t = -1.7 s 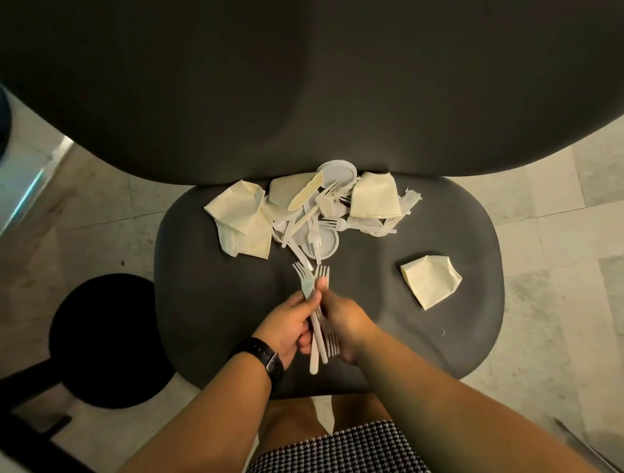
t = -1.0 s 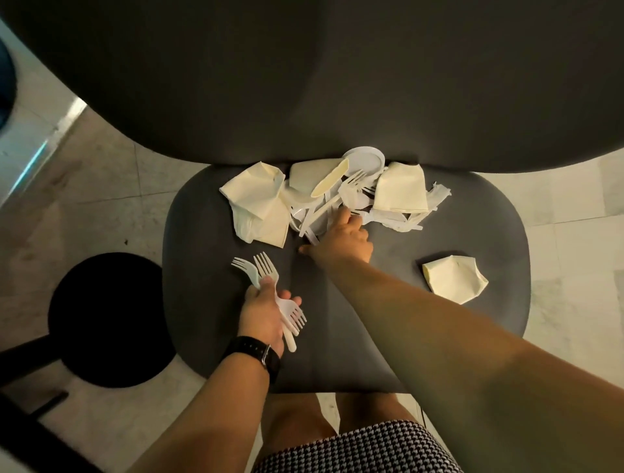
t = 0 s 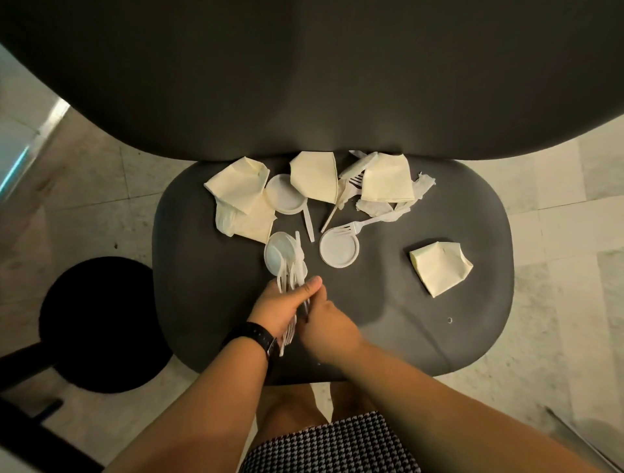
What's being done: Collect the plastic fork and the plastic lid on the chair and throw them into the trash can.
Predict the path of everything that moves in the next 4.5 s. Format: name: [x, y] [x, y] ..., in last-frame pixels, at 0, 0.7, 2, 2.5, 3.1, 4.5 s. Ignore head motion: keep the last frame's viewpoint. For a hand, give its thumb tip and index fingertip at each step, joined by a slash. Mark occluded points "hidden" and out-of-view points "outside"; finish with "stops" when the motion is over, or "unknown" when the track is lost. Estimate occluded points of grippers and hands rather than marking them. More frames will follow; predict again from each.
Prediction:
bunch of white plastic forks: [292, 288] [299, 314] [275, 286] [268, 281] [269, 280] [165, 379]
round white plastic lid: [339, 248] [339, 248] [330, 254] [319, 239] [285, 226] hidden
round white plastic lid: [281, 254] [294, 266] [291, 259] [291, 259] [286, 227] outside
white plastic fork: [361, 224] [350, 231] [339, 224] [344, 212] [334, 211] [262, 378]
left hand: [325, 276]/[313, 277] [321, 300]/[320, 301] [284, 280]/[279, 275] [275, 274]/[269, 269] [283, 272]/[280, 264] [188, 341]/[195, 377]
right hand: [299, 314]/[310, 281] [361, 238]/[358, 209] [335, 250]/[348, 238] [328, 238]/[342, 223] [310, 222]/[314, 219] [240, 309]/[247, 301]

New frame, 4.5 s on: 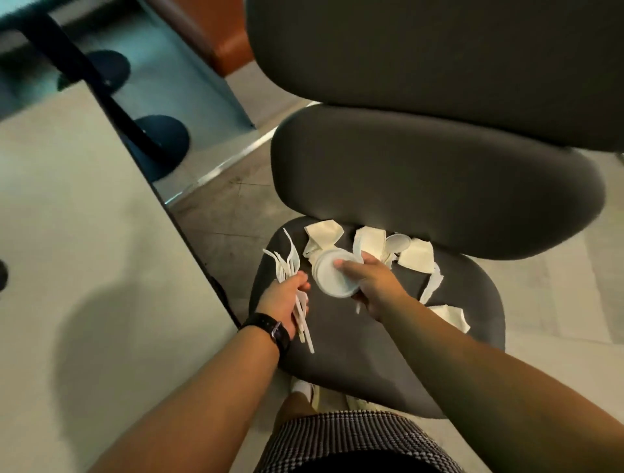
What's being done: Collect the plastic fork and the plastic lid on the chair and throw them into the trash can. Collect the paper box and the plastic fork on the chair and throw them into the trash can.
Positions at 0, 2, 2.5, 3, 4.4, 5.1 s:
bunch of white plastic forks: [293, 286] outside outside hidden hidden hidden
round white plastic lid: [338, 272] outside outside hidden hidden hidden
white plastic fork: [359, 256] outside hidden hidden hidden hidden
left hand: [307, 274]/[308, 287] outside outside outside outside [329, 339]/[332, 343]
right hand: [336, 263]/[340, 260] outside outside outside outside [399, 371]/[401, 364]

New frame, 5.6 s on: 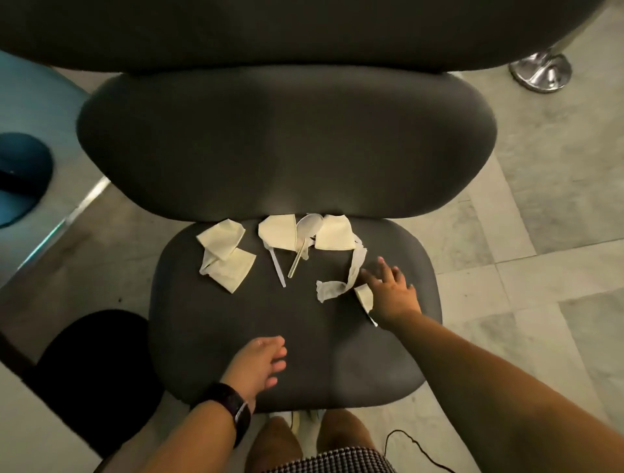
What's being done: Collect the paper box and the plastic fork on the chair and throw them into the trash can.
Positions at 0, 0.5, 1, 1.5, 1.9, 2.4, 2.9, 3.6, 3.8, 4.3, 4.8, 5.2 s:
flattened cream paper box: [366, 298] [350, 302] [296, 299] [281, 307] [276, 302] [247, 314] [160, 359] outside hidden hidden hidden hidden
flattened cream paper box: [334, 233] [334, 233] [334, 233] [329, 238] [327, 244] [337, 287] [278, 303] outside outside hidden hidden hidden
crumpled white tissue strip: [348, 278] [348, 278] [348, 278] [348, 278] [348, 278] [329, 322] [287, 358] outside outside hidden hidden hidden
left hand: [280, 339]/[284, 339] [300, 322]/[301, 324] [297, 294]/[294, 293] [282, 303]/[279, 304] [277, 301]/[276, 301] [252, 310]/[251, 312] [177, 332]/[180, 333] outside outside unknown
right hand: [376, 311]/[362, 269] [355, 299]/[363, 298] [340, 232]/[351, 239] [330, 249]/[352, 227] [332, 257]/[341, 251] [339, 309]/[345, 307] [288, 329]/[291, 313] outside outside unknown

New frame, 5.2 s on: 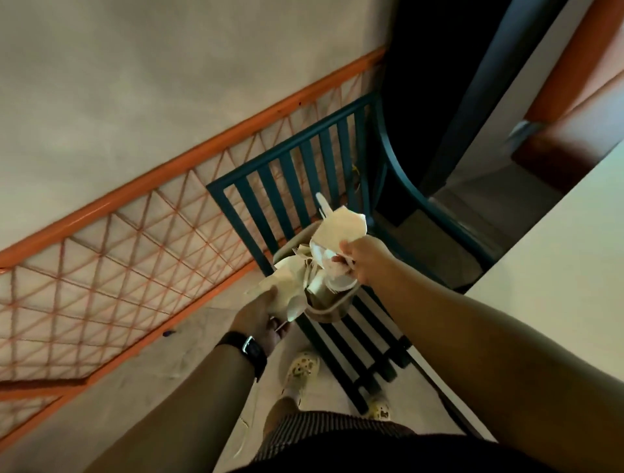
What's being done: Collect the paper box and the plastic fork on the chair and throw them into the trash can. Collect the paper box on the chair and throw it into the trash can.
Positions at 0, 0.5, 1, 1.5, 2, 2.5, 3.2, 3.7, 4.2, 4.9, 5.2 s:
flattened cream paper box: [286, 291] [262, 240] [315, 229] [315, 229] [315, 229] hidden hidden hidden hidden hidden hidden
flattened cream paper box: [339, 229] [317, 235] [316, 228] hidden hidden hidden hidden hidden hidden hidden hidden
left hand: [280, 290]/[278, 294] [271, 255]/[268, 260] [313, 241]/[301, 239] [318, 276]/[326, 258] [325, 271]/[330, 252] [371, 261]/[375, 255] outside outside outside outside outside
right hand: [339, 243]/[337, 249] [319, 250]/[330, 238] [353, 246]/[363, 239] [321, 280]/[334, 260] [331, 266]/[339, 251] [379, 274]/[382, 269] outside outside outside outside outside

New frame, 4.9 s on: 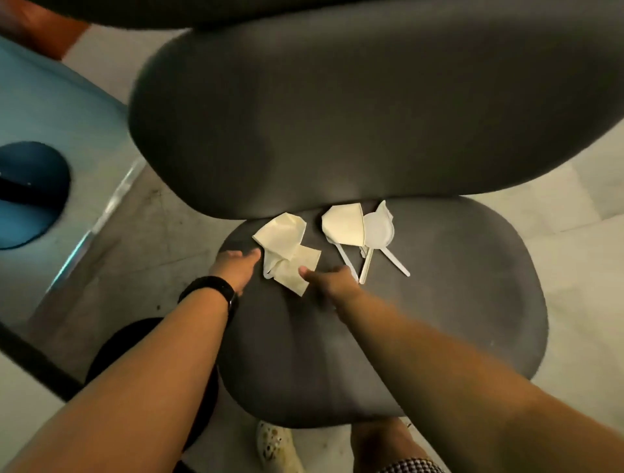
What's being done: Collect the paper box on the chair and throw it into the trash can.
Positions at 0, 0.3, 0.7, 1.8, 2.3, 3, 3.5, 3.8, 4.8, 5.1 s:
flattened cream paper box: [281, 235] [286, 234] [296, 251] hidden hidden hidden hidden outside outside hidden
flattened cream paper box: [296, 269] [295, 269] [294, 288] outside hidden hidden hidden outside outside outside
left hand: [259, 247]/[241, 253] [290, 225]/[261, 231] [293, 253]/[271, 256] unknown
right hand: [289, 261]/[326, 270] [279, 258]/[320, 252] [290, 270]/[320, 260] outside unknown

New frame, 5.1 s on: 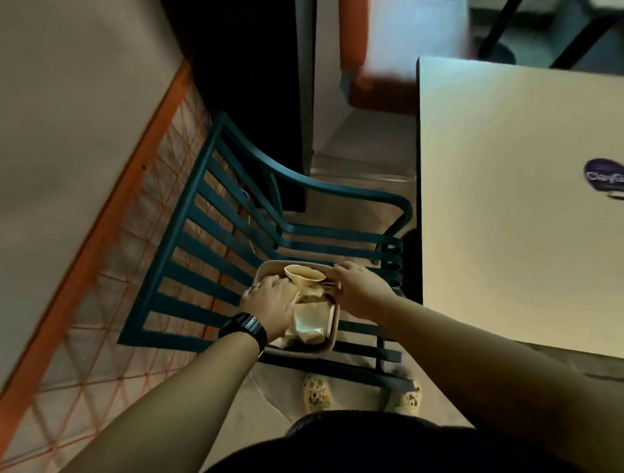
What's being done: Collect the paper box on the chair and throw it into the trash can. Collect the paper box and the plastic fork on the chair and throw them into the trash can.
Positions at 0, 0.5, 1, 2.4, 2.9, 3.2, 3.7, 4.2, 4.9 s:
left hand: [294, 301]/[285, 279] [457, 279]/[447, 259] outside outside outside outside outside outside outside
right hand: [328, 289]/[323, 271] [468, 285]/[463, 271] outside outside outside outside outside outside outside

